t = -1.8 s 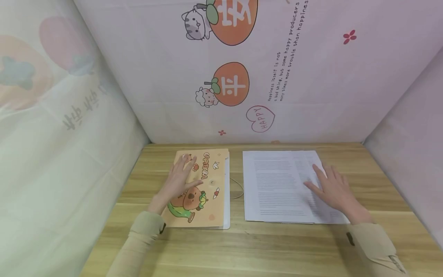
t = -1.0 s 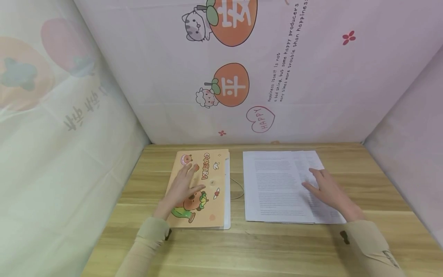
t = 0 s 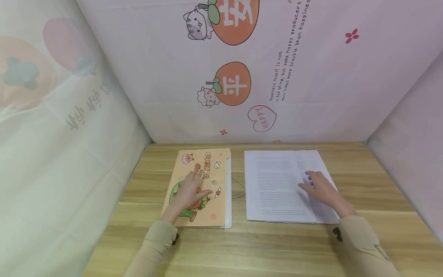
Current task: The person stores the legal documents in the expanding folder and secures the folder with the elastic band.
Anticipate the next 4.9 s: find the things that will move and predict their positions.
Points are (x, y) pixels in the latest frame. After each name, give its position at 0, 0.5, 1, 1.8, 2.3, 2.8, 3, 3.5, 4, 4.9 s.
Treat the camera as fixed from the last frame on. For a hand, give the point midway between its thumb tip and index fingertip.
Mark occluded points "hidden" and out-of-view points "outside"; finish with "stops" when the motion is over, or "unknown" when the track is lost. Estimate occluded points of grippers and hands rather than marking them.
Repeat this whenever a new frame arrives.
left hand: (211, 180) (215, 183) (219, 185) (221, 187) (222, 187) (223, 187) (223, 188) stops
right hand: (307, 179) (305, 180) (304, 182) (304, 184) stops

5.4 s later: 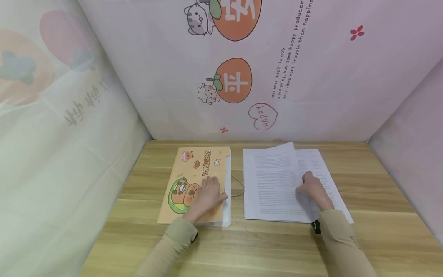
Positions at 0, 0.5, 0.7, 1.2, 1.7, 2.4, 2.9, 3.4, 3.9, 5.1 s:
sheaf of printed white documents: (274, 183) (275, 183) (275, 184) (275, 185) (275, 185) (275, 184) (274, 183) (275, 178) (276, 172) (262, 168)
left hand: (224, 185) (224, 189) (224, 193) (223, 190) (222, 186) (216, 190) (216, 181) (213, 178) (212, 175) (209, 173)
right hand: (307, 186) (309, 183) (309, 183) (308, 184) (309, 184) (308, 183) (307, 181) (307, 179) (308, 175) (294, 169)

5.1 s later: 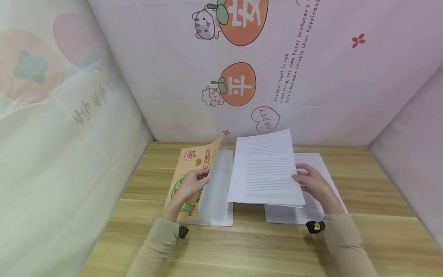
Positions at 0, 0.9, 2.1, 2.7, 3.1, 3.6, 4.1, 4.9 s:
sheaf of printed white documents: (264, 169) (254, 170) (250, 169) (243, 174) (239, 175) (239, 174) (237, 177) (232, 176)
right hand: (296, 171) (285, 172) (281, 170) (273, 172) (269, 173) (269, 171) (266, 172) (262, 172)

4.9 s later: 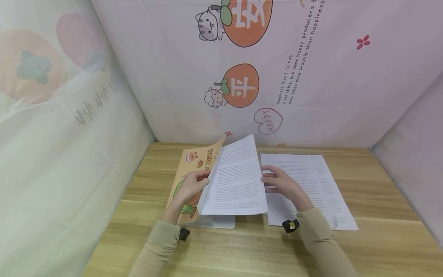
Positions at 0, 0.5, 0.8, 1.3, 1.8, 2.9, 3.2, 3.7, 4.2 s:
sheaf of printed white documents: (235, 178) (233, 176) (231, 176) (229, 177) (226, 177) (223, 178) (221, 179) stops
right hand: (264, 174) (263, 173) (259, 174) (255, 174) (250, 175) (244, 175) (242, 175) (237, 176) (235, 177)

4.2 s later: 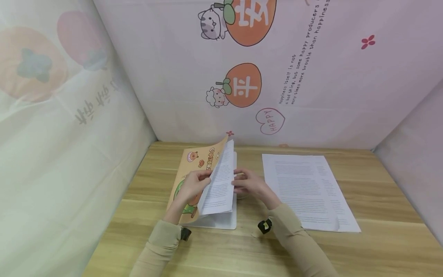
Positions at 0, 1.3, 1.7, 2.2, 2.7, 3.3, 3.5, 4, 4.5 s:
right hand: (237, 178) (227, 181) (225, 181) (232, 181) (250, 180) (271, 182) (276, 182) (290, 183) (308, 185)

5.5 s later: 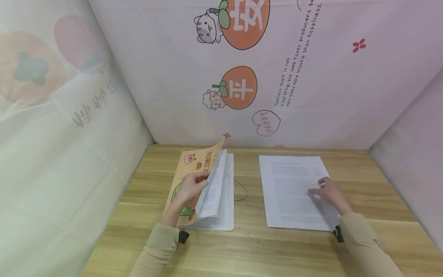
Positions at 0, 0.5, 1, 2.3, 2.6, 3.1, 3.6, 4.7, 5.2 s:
sheaf of printed white documents: (296, 192) (296, 192) (295, 192) (294, 190) (294, 190) (296, 188) (295, 187) (282, 183) (278, 180)
right hand: (320, 187) (321, 189) (321, 191) (326, 186) (327, 185) (328, 185) (328, 185) (315, 184) (310, 182)

